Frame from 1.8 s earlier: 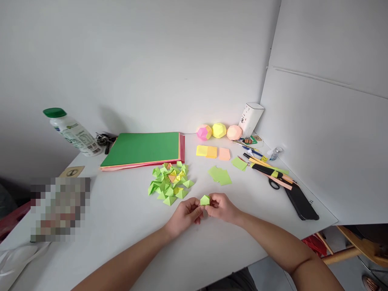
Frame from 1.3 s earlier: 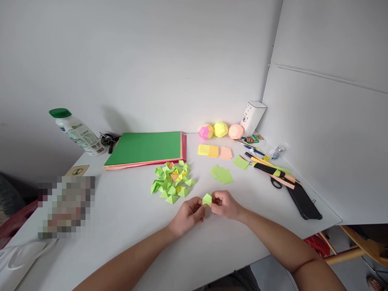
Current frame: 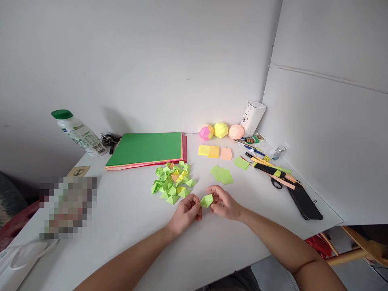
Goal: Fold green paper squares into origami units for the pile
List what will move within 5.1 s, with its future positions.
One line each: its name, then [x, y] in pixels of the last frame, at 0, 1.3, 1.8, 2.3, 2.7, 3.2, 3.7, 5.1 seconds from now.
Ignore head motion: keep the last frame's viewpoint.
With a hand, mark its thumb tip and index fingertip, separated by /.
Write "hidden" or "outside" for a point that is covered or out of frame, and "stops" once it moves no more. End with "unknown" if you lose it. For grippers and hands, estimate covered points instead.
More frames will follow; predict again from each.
folded green origami unit: [207, 200] [203, 200] [204, 201] [206, 201] [205, 203] [205, 203] [204, 200] [206, 187]
left hand: [203, 201]/[198, 207] [204, 200]/[205, 198] [205, 206]/[209, 198] [206, 208]/[209, 197] [206, 209]/[209, 199] [205, 205]/[209, 198] [202, 197]/[208, 197] [214, 239]/[226, 219]
right hand: [212, 208]/[207, 194] [208, 208]/[204, 209] [207, 205]/[209, 205] [208, 208]/[208, 197] [210, 209]/[207, 200] [211, 210]/[203, 202] [209, 201]/[205, 201] [211, 186]/[211, 188]

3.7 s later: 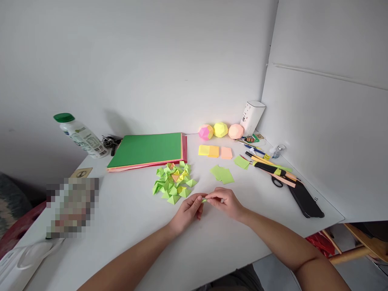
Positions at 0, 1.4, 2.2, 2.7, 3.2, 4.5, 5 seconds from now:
folded green origami unit: [204, 200] [207, 187] [195, 175] stops
left hand: [203, 196]/[209, 196] [216, 237]/[226, 217] [216, 242]/[225, 214] [216, 241]/[225, 214] [217, 238]/[224, 213] [213, 238]/[225, 215] [213, 238]/[224, 216]
right hand: [209, 200]/[206, 200] [212, 185]/[211, 187] [200, 173]/[197, 173] unknown

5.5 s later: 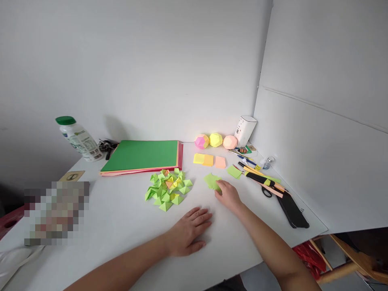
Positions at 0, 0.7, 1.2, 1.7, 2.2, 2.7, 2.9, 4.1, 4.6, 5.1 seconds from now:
green paper square: [213, 183] [213, 183] [213, 183] [213, 186] [214, 184] [217, 183] [215, 190] [200, 200] [200, 202] [201, 206]
left hand: [202, 247]/[215, 225] [203, 246]/[215, 226] [202, 246]/[215, 226] [202, 246]/[215, 226] [202, 246]/[215, 226] [202, 246]/[215, 226] [200, 215]/[205, 206] [198, 206]/[195, 211] [199, 211]/[198, 214] [199, 209]/[198, 212]
right hand: [218, 191]/[215, 183] [218, 194]/[214, 185] [220, 192]/[213, 187] [215, 195]/[215, 182] [220, 192]/[215, 182] [223, 187]/[219, 179] [218, 188]/[216, 180] [203, 210]/[207, 215] [203, 210]/[206, 212] [201, 209]/[204, 212]

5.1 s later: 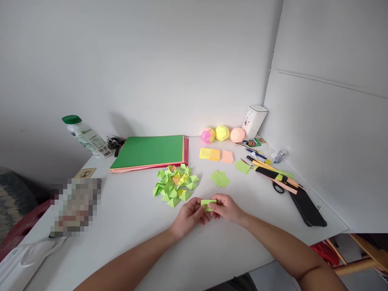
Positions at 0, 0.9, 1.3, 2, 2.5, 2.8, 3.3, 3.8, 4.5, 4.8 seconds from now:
left hand: [207, 205]/[206, 208] [206, 204]/[206, 209] [206, 204]/[205, 210] [206, 204]/[205, 210] [209, 209]/[204, 213] [209, 207]/[203, 212] [210, 214]/[207, 218] [209, 210]/[203, 214] stops
right hand: [209, 205]/[212, 208] [209, 205]/[211, 209] [209, 205]/[211, 209] [209, 205]/[211, 209] [209, 206]/[212, 211] [210, 205]/[211, 211] [209, 206]/[210, 212] [209, 211]/[213, 213] [218, 202]/[220, 202] [211, 212]/[212, 213]

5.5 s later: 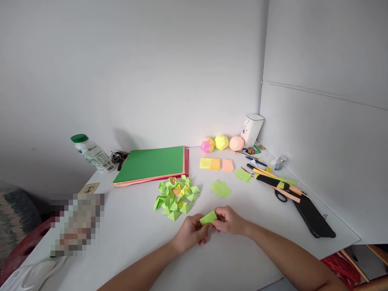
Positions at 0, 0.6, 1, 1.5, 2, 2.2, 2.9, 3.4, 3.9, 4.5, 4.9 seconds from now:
left hand: [211, 224]/[209, 229] [212, 225]/[210, 230] [211, 225]/[209, 229] [211, 226]/[207, 228] [208, 220]/[203, 225] [208, 221]/[203, 225] [208, 222]/[205, 226] [208, 220]/[202, 222] [204, 212]/[205, 215] [207, 217]/[208, 211] [207, 218]/[208, 211]
right hand: [215, 224]/[216, 224] [215, 225]/[217, 225] [215, 223]/[216, 224] [214, 226]/[216, 226] [215, 221]/[213, 220] [215, 221]/[212, 219] [216, 222]/[215, 220] [213, 216]/[211, 211] [211, 218]/[210, 218] [212, 216]/[207, 212] [212, 221]/[208, 214]

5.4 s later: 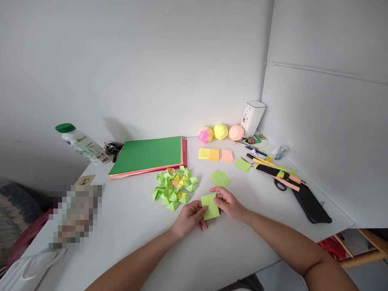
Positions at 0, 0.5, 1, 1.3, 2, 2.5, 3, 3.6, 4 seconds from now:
left hand: [209, 206]/[208, 212] [203, 200]/[201, 208] [206, 203]/[205, 208] [207, 208]/[209, 209] [208, 208]/[208, 212] [208, 209]/[206, 215] [208, 209]/[207, 215] [208, 208]/[207, 215] [207, 205]/[205, 212]
right hand: [214, 199]/[210, 192] [216, 212]/[210, 202] [211, 208]/[211, 211] [211, 207]/[212, 210] [211, 207]/[212, 211] [212, 207]/[214, 209] [211, 207]/[213, 210] [210, 207]/[214, 211] [211, 206]/[212, 202]

